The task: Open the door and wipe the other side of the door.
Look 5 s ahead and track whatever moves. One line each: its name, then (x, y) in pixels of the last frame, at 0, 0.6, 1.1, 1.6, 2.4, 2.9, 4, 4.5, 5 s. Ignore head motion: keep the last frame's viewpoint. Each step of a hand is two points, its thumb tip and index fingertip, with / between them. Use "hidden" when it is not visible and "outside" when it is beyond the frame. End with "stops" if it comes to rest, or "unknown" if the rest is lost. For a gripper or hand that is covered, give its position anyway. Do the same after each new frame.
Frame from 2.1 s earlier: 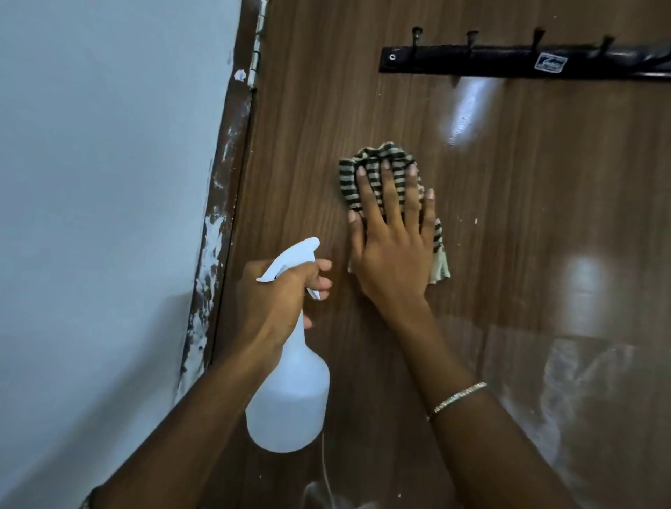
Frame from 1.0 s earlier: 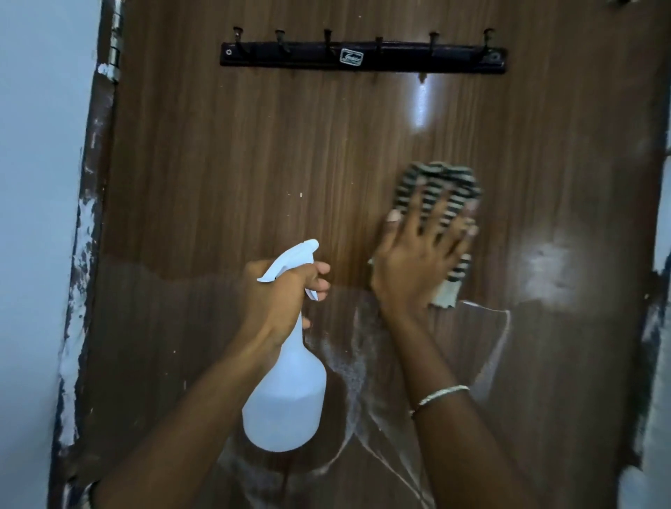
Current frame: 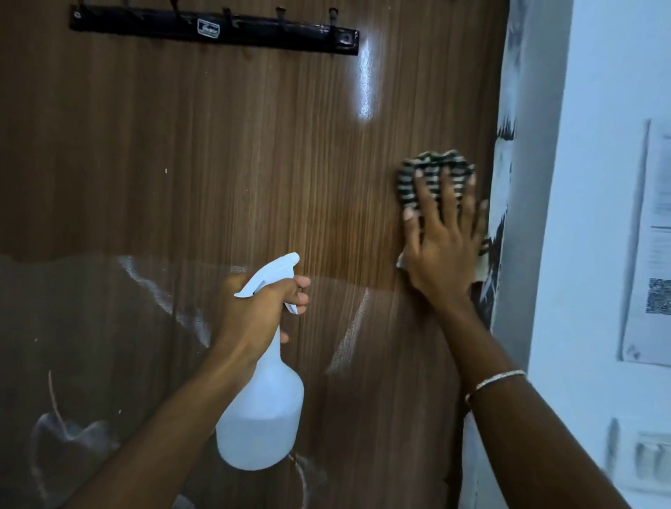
white plastic spray bottle: (266, 383) (275, 400) (269, 442) (246, 471) (217, 447) (219, 451) (114, 440) (76, 433) (24, 436)
black and white striped cloth: (440, 212) (455, 309) (438, 293) (425, 310) (425, 304) (349, 285) (353, 292) (234, 284) (187, 282)
left hand: (291, 279)/(303, 279) (303, 296)/(311, 297) (309, 336)/(314, 345) (286, 349)/(282, 354) (243, 332)/(245, 342) (244, 335)/(249, 344) (156, 335)/(147, 341) (114, 328)/(116, 331) (64, 331)/(62, 353)
right hand: (415, 211)/(429, 176) (428, 305)/(446, 271) (412, 295)/(432, 261) (398, 296)/(429, 273) (401, 296)/(425, 266) (324, 286)/(339, 250) (328, 276)/(359, 257) (212, 285)/(224, 249) (155, 272)/(181, 243)

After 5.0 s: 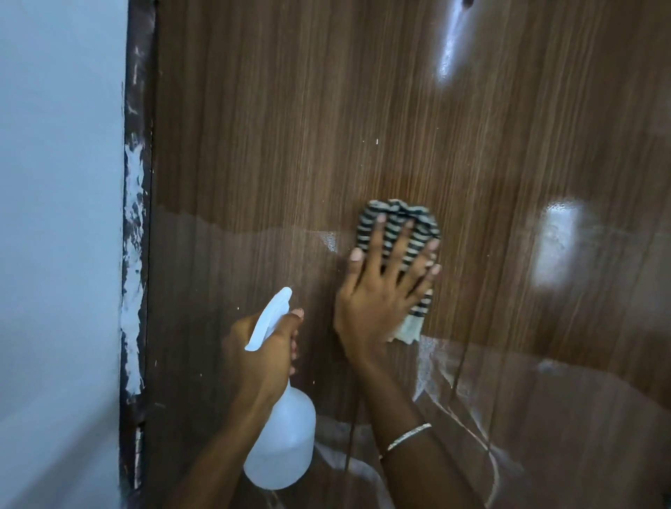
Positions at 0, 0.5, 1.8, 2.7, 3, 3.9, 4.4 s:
white plastic spray bottle: (283, 405) (239, 387) (170, 378) (129, 380) (128, 386) (85, 389) (63, 396)
black and white striped cloth: (396, 262) (433, 259) (380, 255) (336, 273) (210, 246) (185, 164) (172, 224)
left hand: (294, 306)/(294, 327) (252, 296)/(247, 301) (197, 285)/(188, 290) (160, 290)/(162, 292) (154, 292)/(154, 293) (112, 302)/(116, 301) (96, 301)/(106, 300)
right hand: (362, 250)/(390, 220) (409, 248)/(435, 221) (353, 247)/(380, 218) (309, 257)/(342, 239) (184, 250)/(190, 216) (161, 172)/(160, 135) (150, 235)/(144, 197)

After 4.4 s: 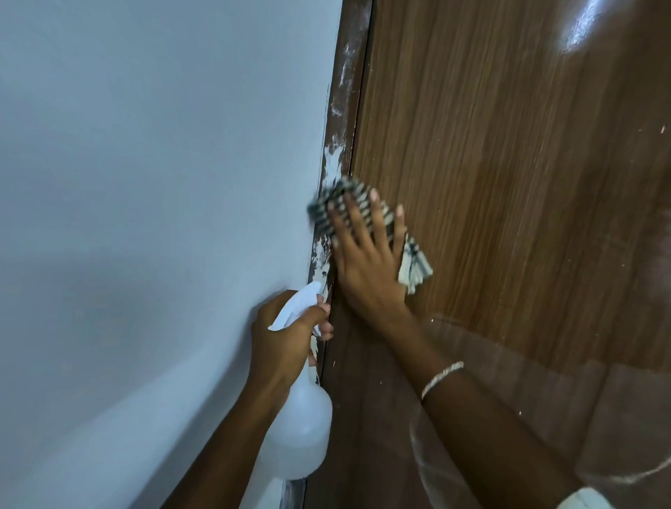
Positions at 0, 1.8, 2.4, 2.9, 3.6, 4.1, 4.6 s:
white plastic spray bottle: (303, 399) (343, 445) (427, 459) (475, 468) outside outside outside
black and white striped cloth: (365, 228) (465, 269) (502, 279) (535, 287) (645, 297) outside outside
left hand: (318, 306)/(326, 306) (373, 340)/(370, 354) (438, 358)/(440, 361) (474, 358)/(481, 367) (586, 389)/(604, 398) outside outside
right hand: (341, 239)/(343, 200) (437, 275)/(449, 238) unknown

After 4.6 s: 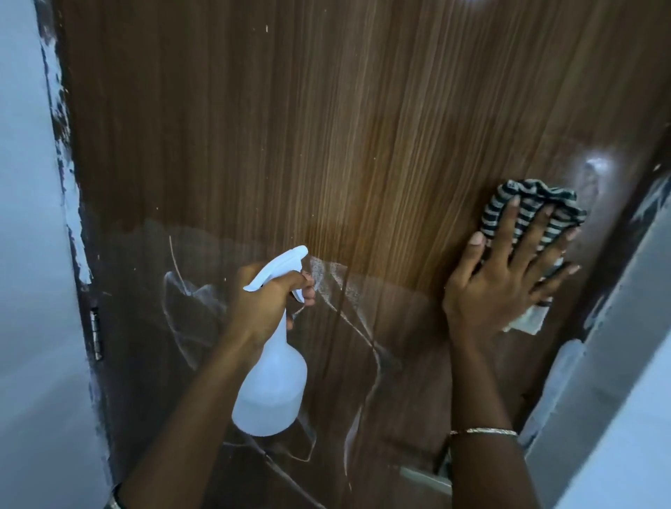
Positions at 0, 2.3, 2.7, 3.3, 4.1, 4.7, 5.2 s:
white plastic spray bottle: (276, 360) hidden (289, 425) (270, 425) (238, 416) (191, 405) (168, 393)
black and white striped cloth: (527, 246) hidden (414, 294) (377, 255) (321, 290) (298, 257) (275, 217)

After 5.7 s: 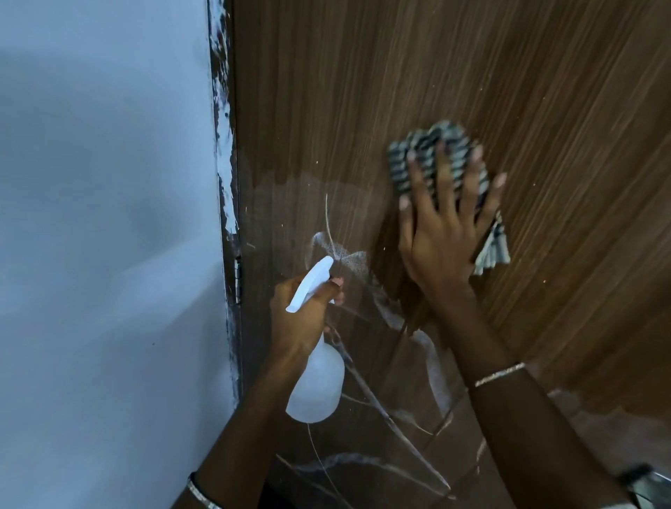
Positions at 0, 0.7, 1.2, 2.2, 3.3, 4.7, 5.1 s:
white plastic spray bottle: (319, 356) (285, 356) (262, 343) (209, 312) (179, 301) (193, 319) (198, 325)
black and white striped cloth: (447, 190) (415, 165) (360, 200) (290, 221) (256, 119) (285, 151) (315, 172)
left hand: (328, 275)/(312, 269) (288, 278)/(278, 277) (263, 265)/(253, 271) (218, 238)/(218, 244) (189, 237)/(189, 241) (205, 263)/(202, 265) unknown
right hand: (413, 195)/(425, 155) (387, 167)/(396, 125) (337, 204)/(338, 169) (288, 227)/(271, 193) (244, 128)/(234, 88) (270, 158)/(263, 122) unknown

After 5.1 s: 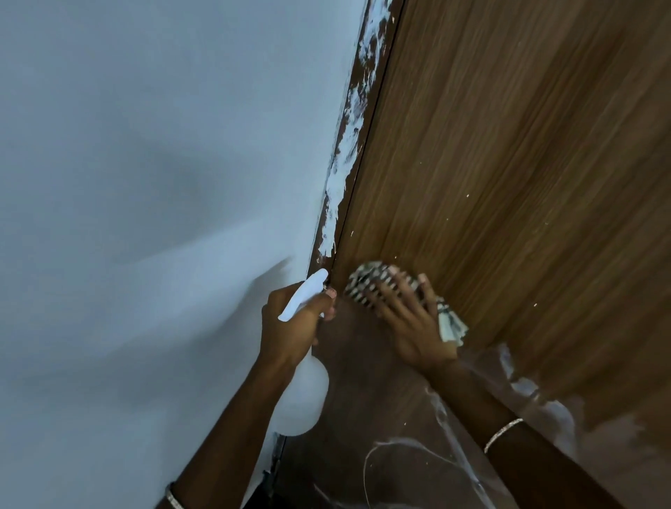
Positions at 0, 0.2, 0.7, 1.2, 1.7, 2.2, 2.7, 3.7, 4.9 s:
white plastic spray bottle: (313, 371) (322, 379) (375, 419) (436, 478) outside outside outside outside outside
black and white striped cloth: (470, 208) (490, 222) (503, 289) (486, 376) (546, 400) outside outside outside hidden

